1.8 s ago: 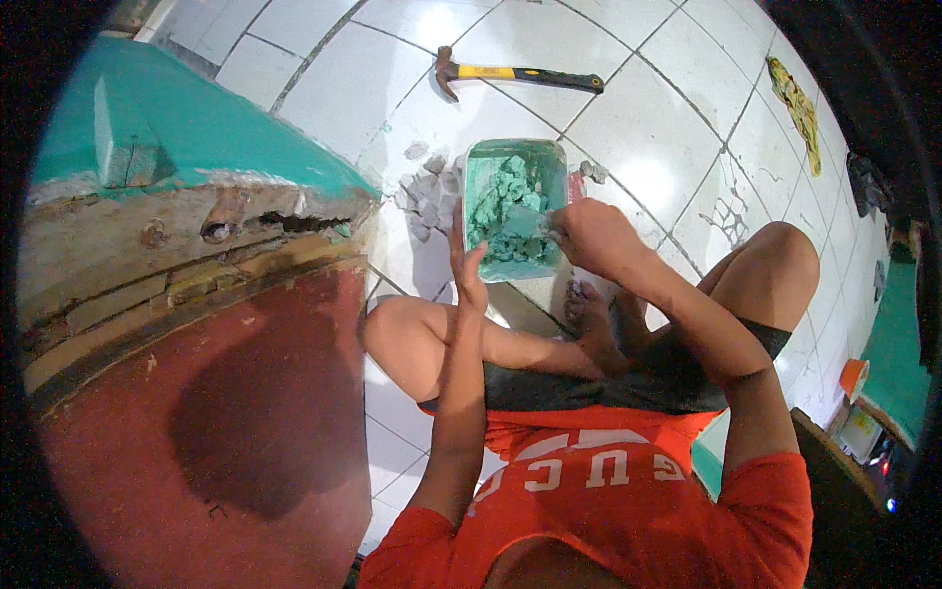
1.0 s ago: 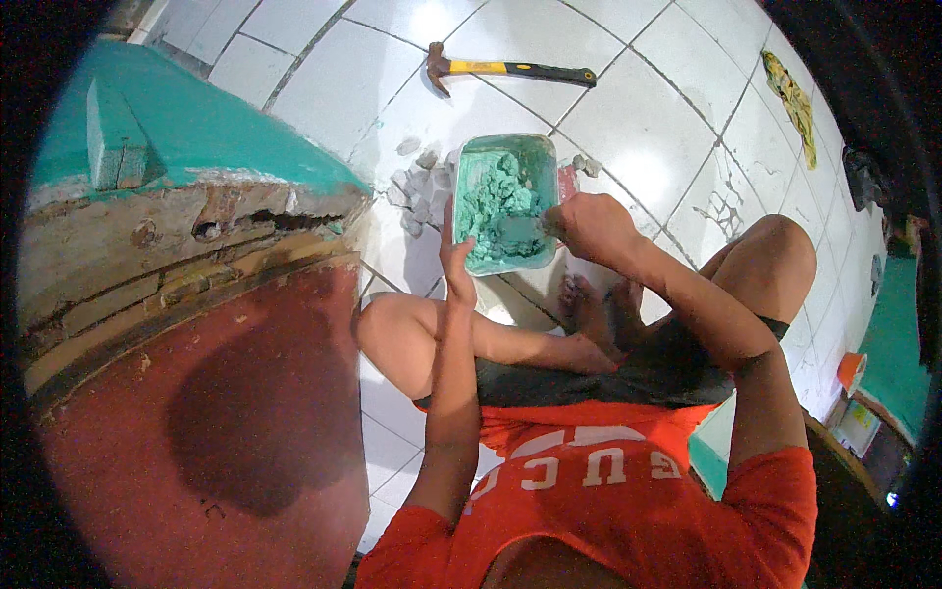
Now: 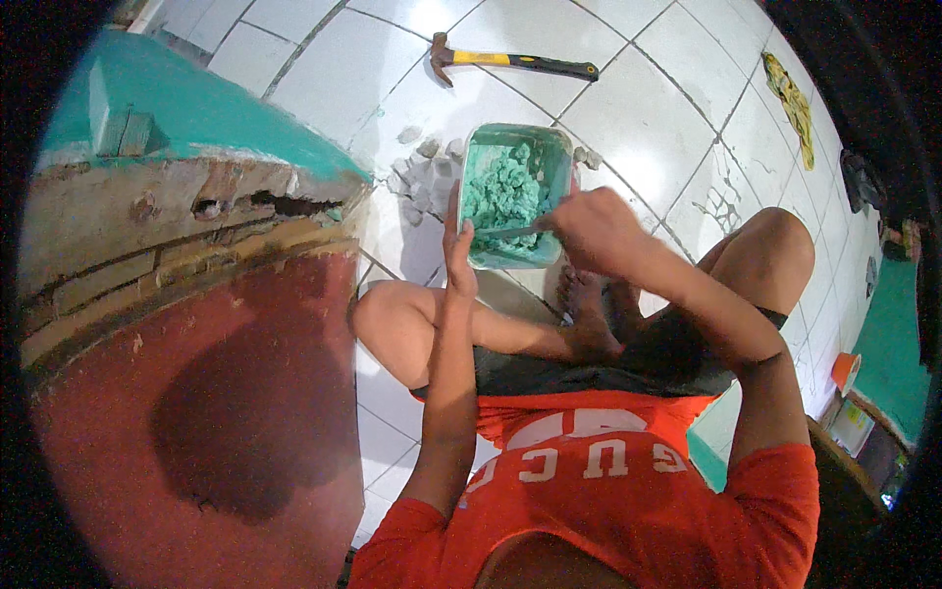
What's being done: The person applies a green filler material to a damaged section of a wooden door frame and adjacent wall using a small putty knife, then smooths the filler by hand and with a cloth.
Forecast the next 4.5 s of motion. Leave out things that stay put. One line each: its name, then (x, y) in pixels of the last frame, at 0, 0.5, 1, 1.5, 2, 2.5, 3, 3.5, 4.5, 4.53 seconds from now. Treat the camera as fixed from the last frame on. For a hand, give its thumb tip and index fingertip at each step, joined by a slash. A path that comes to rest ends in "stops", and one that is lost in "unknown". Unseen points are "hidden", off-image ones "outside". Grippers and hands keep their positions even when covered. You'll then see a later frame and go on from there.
plastic tub of green filler: (515, 196) (514, 197) (516, 196) (509, 193) (508, 196) (499, 191) (496, 191) (523, 202) (500, 194) (498, 193)
putty knife with black handle: (530, 228) (508, 230) (557, 204) (590, 202) (612, 209) (629, 205) (608, 216) (544, 147) (553, 202) (549, 205)
left hand: (464, 224)/(463, 200) (469, 222)/(459, 193) (470, 228)/(463, 195) (453, 224)/(469, 211) (452, 226)/(466, 212) (451, 227)/(457, 207) (453, 228)/(456, 202) (488, 230)/(474, 187) (471, 228)/(454, 189) (468, 228)/(451, 191)
right hand: (568, 237)/(541, 228) (540, 232)/(531, 229) (580, 203)/(575, 190) (612, 208)/(610, 195) (634, 217)/(637, 213) (656, 224)/(653, 200) (637, 232)/(627, 212) (579, 160)/(555, 146) (583, 221)/(570, 205) (580, 224)/(567, 209)

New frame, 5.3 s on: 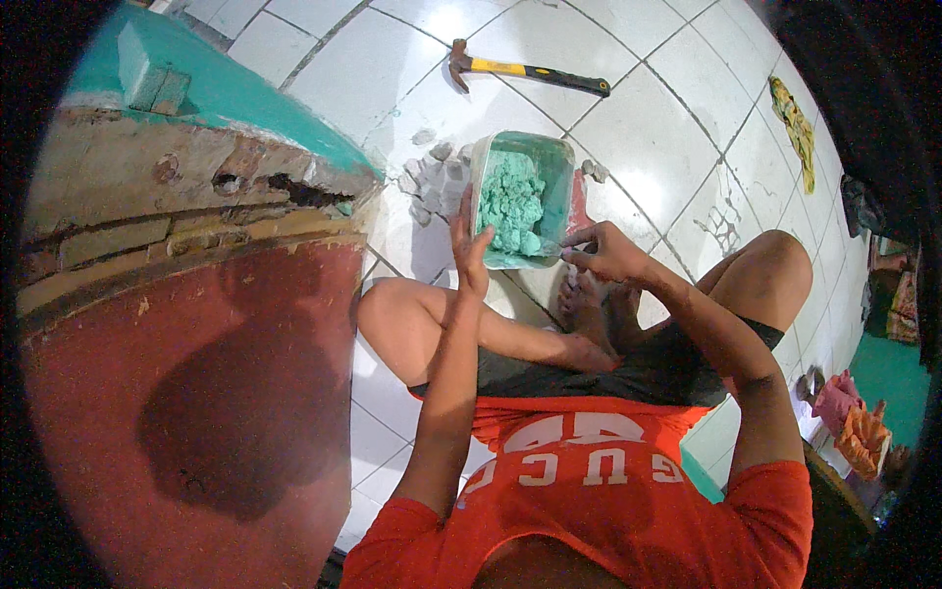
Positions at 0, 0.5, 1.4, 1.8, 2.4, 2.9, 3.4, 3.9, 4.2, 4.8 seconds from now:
plastic tub of green filler: (523, 199) (528, 218) (484, 255) (477, 242) (444, 242) (410, 242) (437, 238) (502, 144) (513, 148) (513, 148)
putty knife with black handle: (559, 252) (551, 232) (558, 230) (537, 220) (528, 204) (535, 196) (521, 227) (497, 190) (429, 212) (362, 216)
left hand: (489, 230)/(473, 190) (475, 240)/(471, 213) (432, 293)/(419, 263) (434, 278)/(418, 242) (416, 290)/(397, 276) (370, 293)/(376, 286) (401, 284)/(397, 291) (505, 183)/(466, 173) (447, 241)/(432, 228) (397, 241)/(387, 233)
right hand: (569, 256)/(568, 247) (574, 234)/(584, 248) (582, 226)/(597, 227) (575, 220)/(576, 212) (565, 206)/(551, 186) (577, 204)/(558, 181) (561, 229)/(546, 202) (545, 206)/(535, 188) (467, 230)/(455, 216) (387, 223)/(381, 212)

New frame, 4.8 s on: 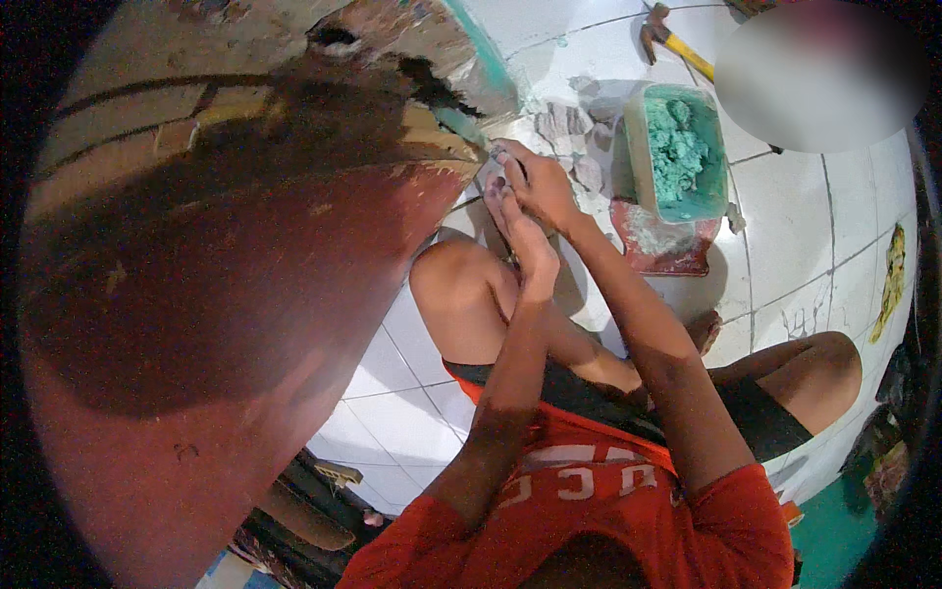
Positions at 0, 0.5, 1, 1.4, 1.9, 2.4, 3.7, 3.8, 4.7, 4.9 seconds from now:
putty knife with black handle: (480, 140) (494, 145) (495, 150) (508, 160) (515, 165) (490, 146) (491, 151) (489, 150) (516, 151) (519, 157)
left hand: (511, 189)/(498, 171) (502, 191)/(487, 178) (500, 192)/(482, 178) (503, 191)/(482, 174) (495, 196)/(478, 179) (496, 195)/(482, 178) (487, 200)/(474, 180) (489, 198)/(475, 180) stops
right hand: (508, 162)/(502, 145) (515, 160)/(510, 142) (516, 169)/(513, 155) (529, 183)/(528, 168) (544, 199)/(537, 170) (510, 172)/(504, 141) (519, 183)/(508, 151) (514, 179)/(504, 148) (545, 181)/(531, 149) (546, 192)/(534, 156)

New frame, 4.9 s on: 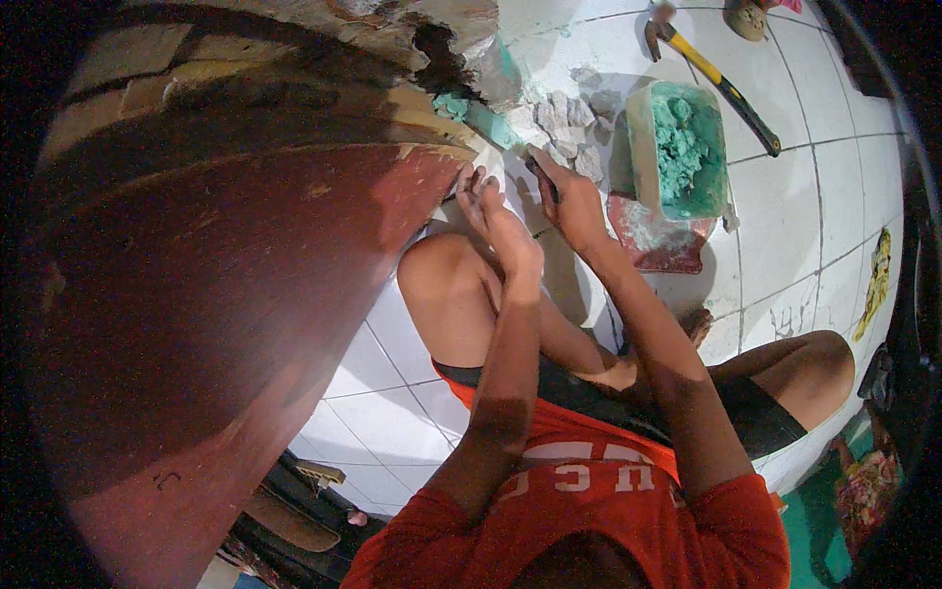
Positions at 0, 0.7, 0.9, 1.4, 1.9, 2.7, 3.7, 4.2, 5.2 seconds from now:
putty knife with black handle: (517, 147) (516, 153) (557, 176) (710, 235) (711, 278) (593, 170) (593, 244) stops
left hand: (491, 182)/(471, 166) (492, 184)/(479, 169) (500, 181)/(486, 164) (663, 187)/(622, 171) (649, 177)/(627, 162) (636, 247)/(627, 209) (507, 186)/(506, 202) (504, 182)/(503, 199) (509, 170)/(513, 187)
right hand: (544, 184)/(533, 147) (550, 200)/(536, 165) (579, 208)/(573, 180) (711, 255)/(695, 255) (708, 297)/(700, 296) (605, 206)/(592, 175) (510, 137)/(514, 116) (479, 139)/(478, 125) (480, 141)/(484, 124)

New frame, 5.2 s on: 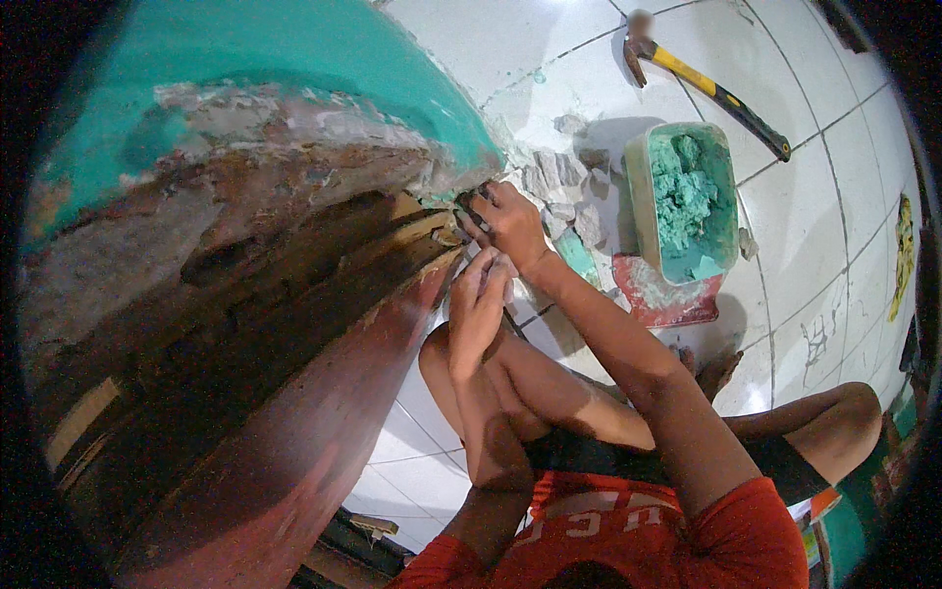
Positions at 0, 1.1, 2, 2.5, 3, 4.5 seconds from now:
left hand: (500, 260)/(508, 275) (484, 270)/(495, 281) (488, 266)/(500, 277) (491, 264)/(504, 275) stops
right hand: (472, 220)/(472, 202) (477, 224)/(458, 204) (498, 231)/(452, 198) (495, 229)/(444, 198) (492, 224)/(448, 184) (478, 214)/(434, 183)

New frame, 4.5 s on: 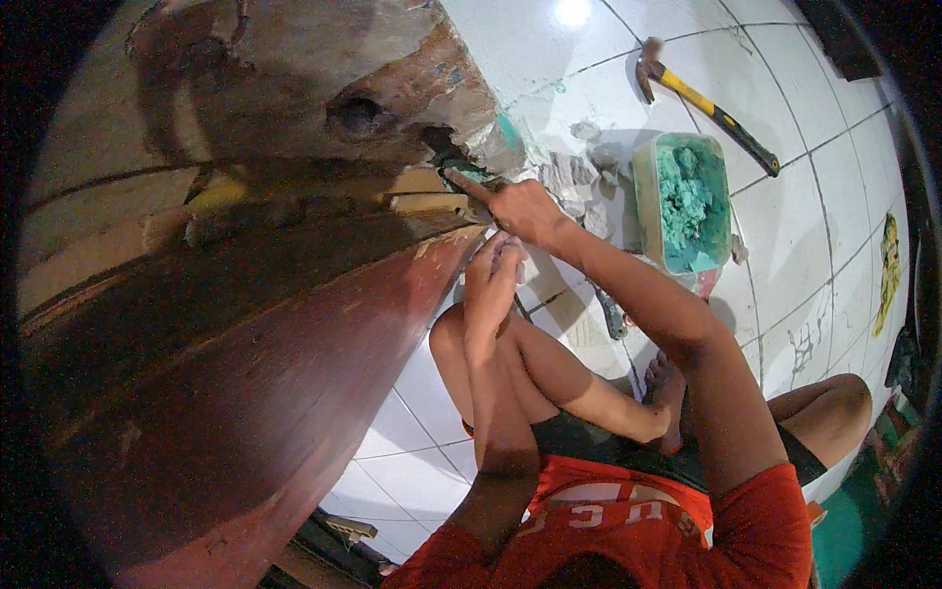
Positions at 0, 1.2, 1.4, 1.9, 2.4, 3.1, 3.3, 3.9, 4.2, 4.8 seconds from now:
small chunk of green filler: (702, 262) (702, 262) (702, 262) (702, 262) (702, 262) (721, 216) (703, 195) hidden hidden hidden
left hand: (513, 242)/(521, 257) (515, 247)/(520, 260) (515, 247)/(521, 260) (513, 245)/(518, 260) (533, 227)/(536, 245) (540, 233)/(540, 253) (538, 235)/(537, 255) (528, 284)/(518, 273) (523, 290)/(511, 271) (542, 286)/(530, 278)
right hand: (495, 205)/(459, 170) (498, 212)/(466, 173) (489, 207)/(458, 170) (698, 216)/(702, 206) (714, 258)/(711, 249) (717, 227)/(715, 211) (703, 205)/(691, 197) (475, 207)/(463, 177) (463, 214)/(457, 176) (488, 220)/(487, 186)

